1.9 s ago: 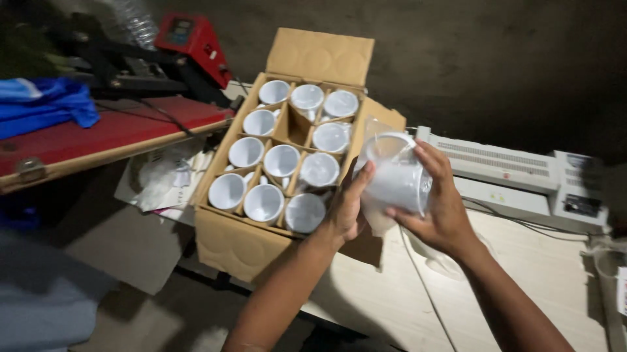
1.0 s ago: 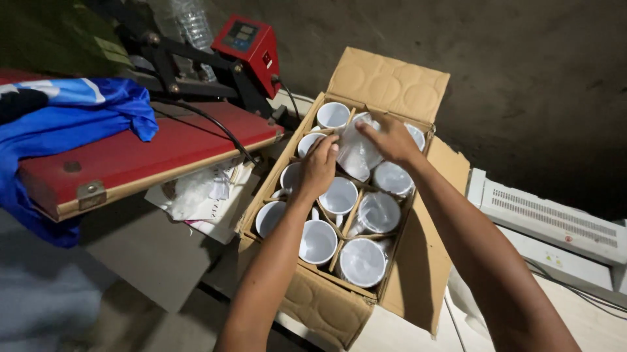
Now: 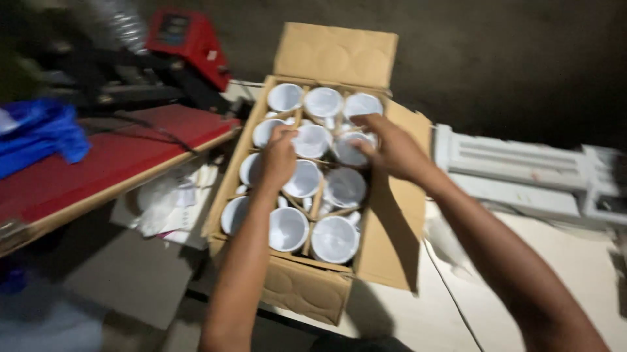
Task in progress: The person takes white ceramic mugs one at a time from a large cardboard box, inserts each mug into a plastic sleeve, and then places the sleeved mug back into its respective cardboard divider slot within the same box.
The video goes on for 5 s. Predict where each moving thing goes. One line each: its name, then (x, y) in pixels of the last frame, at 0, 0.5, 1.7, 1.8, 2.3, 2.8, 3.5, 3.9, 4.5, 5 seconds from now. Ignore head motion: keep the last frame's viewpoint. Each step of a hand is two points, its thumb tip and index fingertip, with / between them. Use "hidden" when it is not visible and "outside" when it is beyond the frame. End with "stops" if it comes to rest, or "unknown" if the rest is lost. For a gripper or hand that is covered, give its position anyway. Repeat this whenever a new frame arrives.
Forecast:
clear plastic sleeve: hidden (472, 239) (493, 246) (500, 247) (527, 255) (543, 258) (536, 248) (536, 247) (514, 244) (520, 247)
left hand: (290, 147)/(297, 134) (406, 182)/(418, 166) (501, 282)/(503, 238) (507, 285)/(512, 244) (551, 271)/(530, 234) (520, 219)/(512, 221) (547, 241)/(540, 242) (535, 222)/(537, 230) (485, 214)/(489, 211) (516, 218)/(507, 210)
right hand: (354, 145)/(354, 119) (522, 264)/(512, 264) (503, 261)/(505, 260) (509, 263)/(509, 261) (556, 254)/(546, 252) (588, 252)/(575, 255) (575, 248)/(562, 254) (581, 244)/(572, 244) (565, 257)/(561, 245) (552, 264)/(559, 256)

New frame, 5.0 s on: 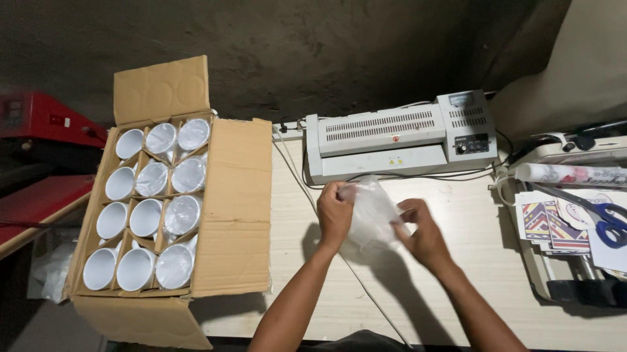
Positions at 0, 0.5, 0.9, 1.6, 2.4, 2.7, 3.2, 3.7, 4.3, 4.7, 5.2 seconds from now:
white ceramic mug: (146, 217) (146, 217) (146, 217) (146, 217) (140, 219) (145, 212) (131, 164) (333, 224) (363, 191) (384, 183) (397, 186)
clear plastic sleeve: (373, 213) (373, 210) (369, 210) (269, 237) (246, 232) (238, 231) (234, 248) (306, 203) (352, 182) (382, 187) (394, 190)
left hand: (353, 189)/(348, 183) (341, 206)/(342, 204) (332, 224)/(338, 224) (219, 243)/(222, 220) (198, 262)/(185, 236) (201, 259)/(199, 253) (195, 249)/(198, 232) (281, 225)/(281, 186) (352, 234)/(380, 211) (355, 241)/(381, 231) (364, 253)/(395, 250)
right hand: (395, 222)/(399, 212) (386, 223)/(400, 196) (387, 225)/(406, 201) (297, 258)/(298, 231) (155, 241)/(155, 234) (165, 236)/(161, 229) (141, 183)/(131, 160) (353, 242)/(347, 209) (373, 217)/(374, 198) (409, 197)/(394, 177) (430, 197)/(409, 180)

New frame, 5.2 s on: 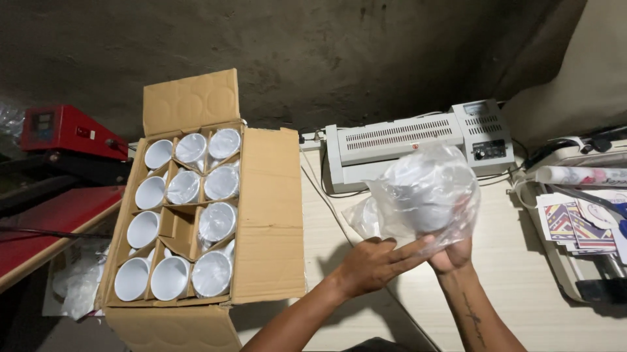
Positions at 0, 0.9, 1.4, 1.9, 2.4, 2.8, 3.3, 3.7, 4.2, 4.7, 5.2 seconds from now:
white ceramic mug: (426, 193) (390, 222) (389, 235) (385, 228) (390, 231) (398, 242) (401, 235) (402, 238) (399, 232) (394, 222) (330, 225)
clear plastic sleeve: (426, 196) (404, 222) (402, 234) (394, 213) (402, 214) (399, 239) (405, 235) (404, 238) (399, 237) (393, 225) (332, 232)
left hand: (399, 258)/(434, 253) (366, 207)/(396, 209) (358, 214)/(387, 213) (354, 212)/(385, 208) (363, 214)/(388, 208) (375, 218)/(408, 220) (367, 215)/(398, 215) (370, 217)/(397, 217) (384, 220)/(393, 206) (367, 211)/(381, 199) (317, 246)/(307, 205)
right hand: (461, 203)/(437, 186) (402, 236)/(391, 224) (434, 174)/(432, 165) (409, 261)/(403, 255) (413, 264)/(411, 184) (413, 196)/(406, 205) (426, 208)/(435, 200) (404, 232)/(405, 203) (424, 253)/(415, 251) (410, 246)/(416, 215) (347, 237)/(349, 198)

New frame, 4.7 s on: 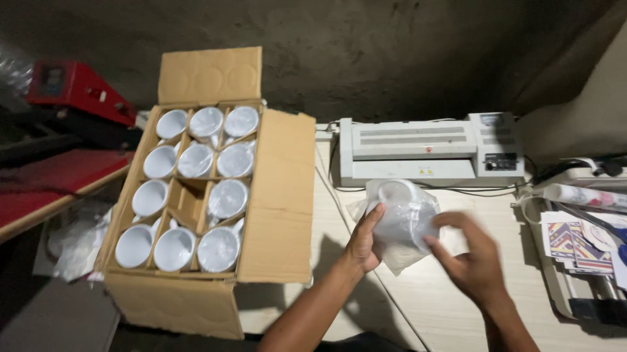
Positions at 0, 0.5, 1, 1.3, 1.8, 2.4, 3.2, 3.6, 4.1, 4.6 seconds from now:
white ceramic mug: (404, 220) (348, 215) (208, 204) (160, 191) (161, 201) (163, 203) (179, 203) stops
clear plastic sleeve: (402, 224) (346, 224) (209, 208) (160, 195) (162, 205) (164, 204) (179, 205) stops
clear plastic sleeve: hidden hidden hidden hidden hidden (376, 215) (376, 215) (387, 222) (392, 217) (423, 216)
left hand: (380, 206)/(393, 197) (335, 235)/(324, 194) (186, 239)/(160, 231) (108, 219)/(120, 196) (131, 213)/(121, 193) (150, 212)/(142, 198) (305, 274)/(303, 275) (384, 255)/(373, 228) (372, 243)/(381, 215) (409, 215)/(398, 192)
right hand: (421, 244)/(431, 215) (367, 228)/(369, 190) (202, 170)/(196, 179) (150, 175)/(148, 157) (139, 213)/(119, 183) (163, 209)/(152, 187) (412, 255)/(408, 247) (389, 247)/(385, 244) (395, 250)/(394, 248) (447, 245)/(444, 243)

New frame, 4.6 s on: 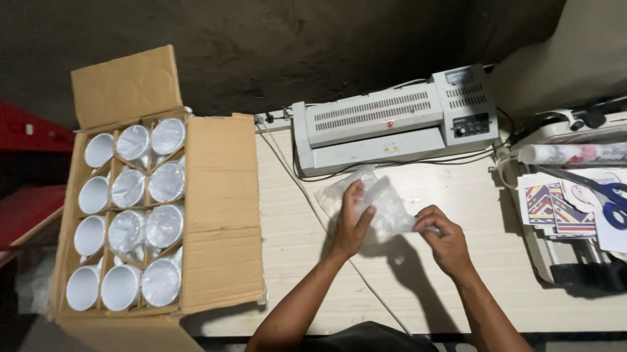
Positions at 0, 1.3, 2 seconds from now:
clear plastic sleeve: (386, 208) (378, 220) (369, 230)
left hand: (373, 206)/(360, 181) (350, 189)/(358, 182) (343, 203)/(340, 206)
right hand: (421, 230)/(417, 230) (396, 199)/(393, 197) (393, 241)/(393, 238)

